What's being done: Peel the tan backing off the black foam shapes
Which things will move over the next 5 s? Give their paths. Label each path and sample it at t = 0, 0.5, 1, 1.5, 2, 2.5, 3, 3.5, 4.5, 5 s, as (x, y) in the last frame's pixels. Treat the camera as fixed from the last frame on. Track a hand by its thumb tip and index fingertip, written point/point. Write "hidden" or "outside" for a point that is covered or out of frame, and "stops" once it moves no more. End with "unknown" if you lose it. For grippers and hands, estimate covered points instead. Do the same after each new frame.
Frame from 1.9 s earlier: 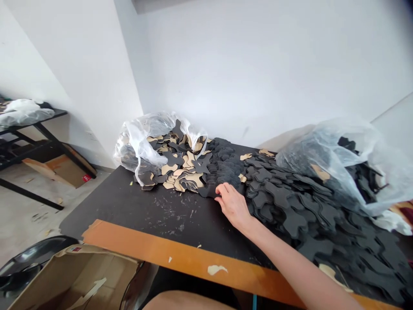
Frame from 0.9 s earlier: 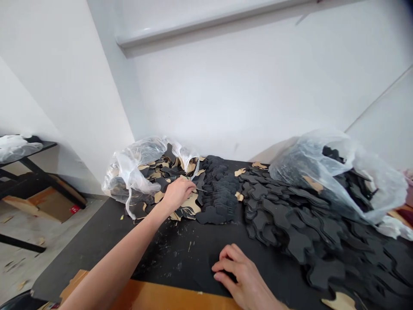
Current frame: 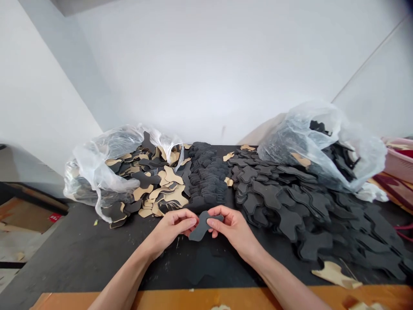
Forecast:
black foam shape: (202, 226) (207, 234) (202, 237) (202, 245) (197, 232) (198, 235) (200, 253) (204, 260) (203, 256) (204, 256)
tan backing paper: hidden hidden hidden hidden (198, 227) (199, 225) (203, 265) (207, 273) hidden hidden
left hand: (197, 220)/(197, 226) (202, 226)/(200, 228) (201, 228)/(199, 234) (196, 238)/(197, 240) (195, 227)/(194, 231) (197, 224)/(194, 228) (195, 258)/(193, 245) (194, 276)/(202, 267) (194, 272)/(202, 260) (195, 272)/(202, 259)
right hand: (206, 221)/(207, 217) (206, 227)/(208, 231) (204, 227)/(207, 230) (202, 232)/(206, 234) (207, 235)/(207, 237) (210, 231)/(202, 236) (207, 252)/(204, 232) (211, 265)/(211, 254) (216, 268)/(208, 259) (216, 270)/(208, 260)

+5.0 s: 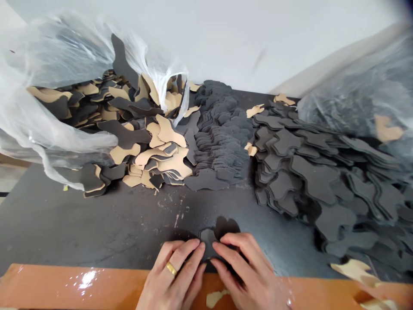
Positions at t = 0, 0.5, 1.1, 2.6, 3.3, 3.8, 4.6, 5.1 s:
black foam shape: (208, 242) (207, 243) (204, 250) (216, 249) (217, 248) (217, 249) (207, 238) (208, 253)
tan backing paper: hidden hidden hidden (211, 261) (211, 261) (210, 256) (208, 249) outside
left hand: (196, 261)/(205, 247) (195, 261)/(204, 248) (188, 266)/(195, 265) (200, 262)/(215, 251) (199, 260)/(213, 250) (198, 262)/(214, 254) (197, 246)/(210, 239) (193, 261)/(204, 242)
right hand: (222, 258)/(214, 248) (222, 258)/(214, 247) (221, 260)/(213, 249) (240, 258)/(228, 246) (237, 255)/(227, 244) (238, 254)/(226, 243) (217, 256)/(206, 252) outside

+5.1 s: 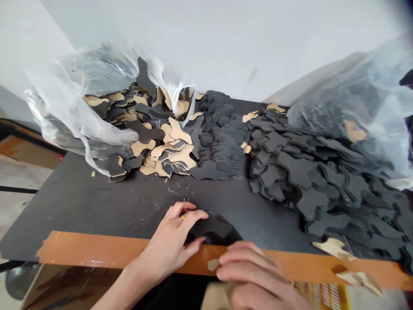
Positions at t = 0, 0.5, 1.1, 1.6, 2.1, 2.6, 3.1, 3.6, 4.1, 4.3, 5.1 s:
thin black shaped piece: (221, 224) (221, 224) (221, 224) (221, 224) (221, 224) (221, 224) (221, 224) (221, 224) (221, 224) (220, 216) (318, 211)
black foam shape: (209, 226) (212, 224) (210, 225) (210, 224) (209, 225) (209, 225) (210, 225) (214, 231) (210, 223) (210, 228) (314, 215)
left hand: (197, 233)/(206, 218) (193, 230)/(203, 233) (192, 230)/(204, 236) (192, 231)/(204, 235) (191, 232)/(204, 235) (195, 232)/(204, 234) (199, 235)/(204, 237) (202, 245)/(214, 222) (192, 247)/(207, 233) (194, 242)/(208, 242) (201, 173)/(201, 166)
right hand: (237, 287)/(235, 298) (235, 236)/(223, 229) (238, 243)/(223, 233) (236, 239)/(223, 231) (234, 242)/(222, 233) (234, 243)/(220, 232) (232, 243)/(219, 232) (230, 252)/(220, 232) (223, 247)/(217, 230) (227, 237)/(218, 232) (295, 201)/(299, 183)

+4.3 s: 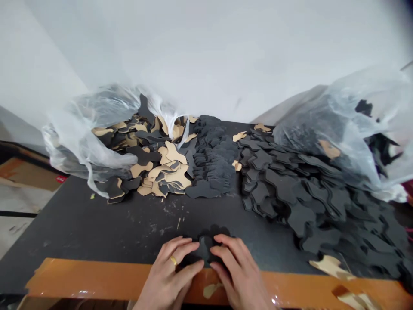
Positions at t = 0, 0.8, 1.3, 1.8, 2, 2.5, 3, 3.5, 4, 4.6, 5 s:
thin black shaped piece: (213, 236) (297, 230) hidden hidden hidden hidden hidden hidden hidden hidden hidden
black foam shape: (205, 249) (295, 231) hidden hidden hidden hidden hidden hidden hidden hidden hidden
thin black shaped piece: hidden (207, 189) (204, 190) (202, 194) (209, 226) (218, 260) (215, 262) (216, 267) (216, 281) stops
black foam shape: hidden hidden hidden hidden hidden hidden (171, 159) (166, 150) (199, 230) (203, 258) (210, 273)
left hand: (189, 265)/(203, 265) (196, 192)/(195, 185) (190, 189)/(194, 184) (194, 201)/(198, 198) (198, 225)/(203, 223) (177, 163)/(177, 159) (171, 161)/(172, 161) (164, 154)/(168, 152) (194, 221)/(191, 211) (202, 250)/(207, 248) (203, 253)/(213, 250)
right hand: (222, 258)/(213, 253) (278, 218)/(280, 201) (222, 220)/(217, 212) (217, 218)/(211, 203) (222, 227)/(212, 223) (218, 240)/(213, 231) (221, 263)/(217, 246) (212, 279)/(206, 253) (215, 245)/(214, 223) (207, 253)/(207, 247) (206, 262)/(208, 268)

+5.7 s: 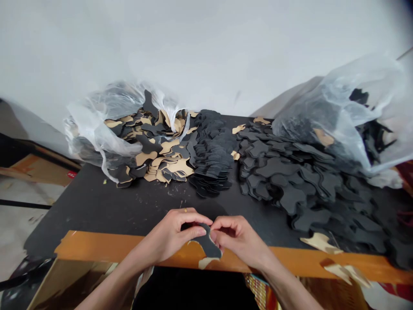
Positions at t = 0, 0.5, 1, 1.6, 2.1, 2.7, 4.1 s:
thin black shaped piece: (212, 242) (212, 242) (212, 242) (212, 242) (212, 242) (221, 226) (231, 224)
black foam shape: (208, 244) (210, 245) (211, 243) (217, 250) (227, 260) (228, 240) (220, 226)
tan backing paper: hidden hidden hidden (221, 255) (233, 271) (236, 248) (221, 239)
left hand: (205, 231)/(214, 226) (207, 241)/(214, 233) (206, 235)/(214, 228) (210, 262)/(222, 272) (217, 260)/(221, 232) (206, 240)/(215, 238) (211, 236)/(220, 230)
right hand: (211, 236)/(211, 243) (212, 241)/(215, 247) (213, 237)/(215, 241) (222, 251)/(229, 259) (232, 255)/(236, 253) (236, 234)/(238, 232) (233, 245)/(225, 233)

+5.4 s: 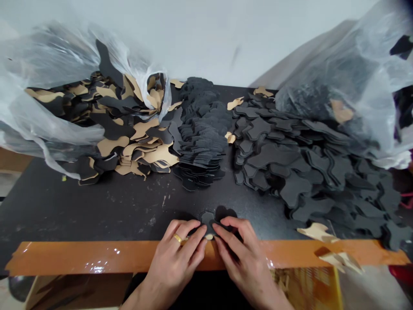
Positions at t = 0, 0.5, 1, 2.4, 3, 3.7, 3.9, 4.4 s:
tan backing paper: (209, 237) (209, 236) (210, 236) outside hidden hidden hidden hidden
left hand: (201, 240)/(208, 232) (200, 239)/(208, 229) (203, 239)/(207, 230) (197, 239)/(208, 232) (195, 237)/(202, 242) (195, 236)/(201, 242) (195, 236)/(201, 242) (191, 244)/(202, 242)
right hand: (223, 239)/(214, 226) (223, 239)/(214, 226) (223, 240)/(213, 227) outside (234, 237)/(222, 233) (235, 247)/(221, 237) stops

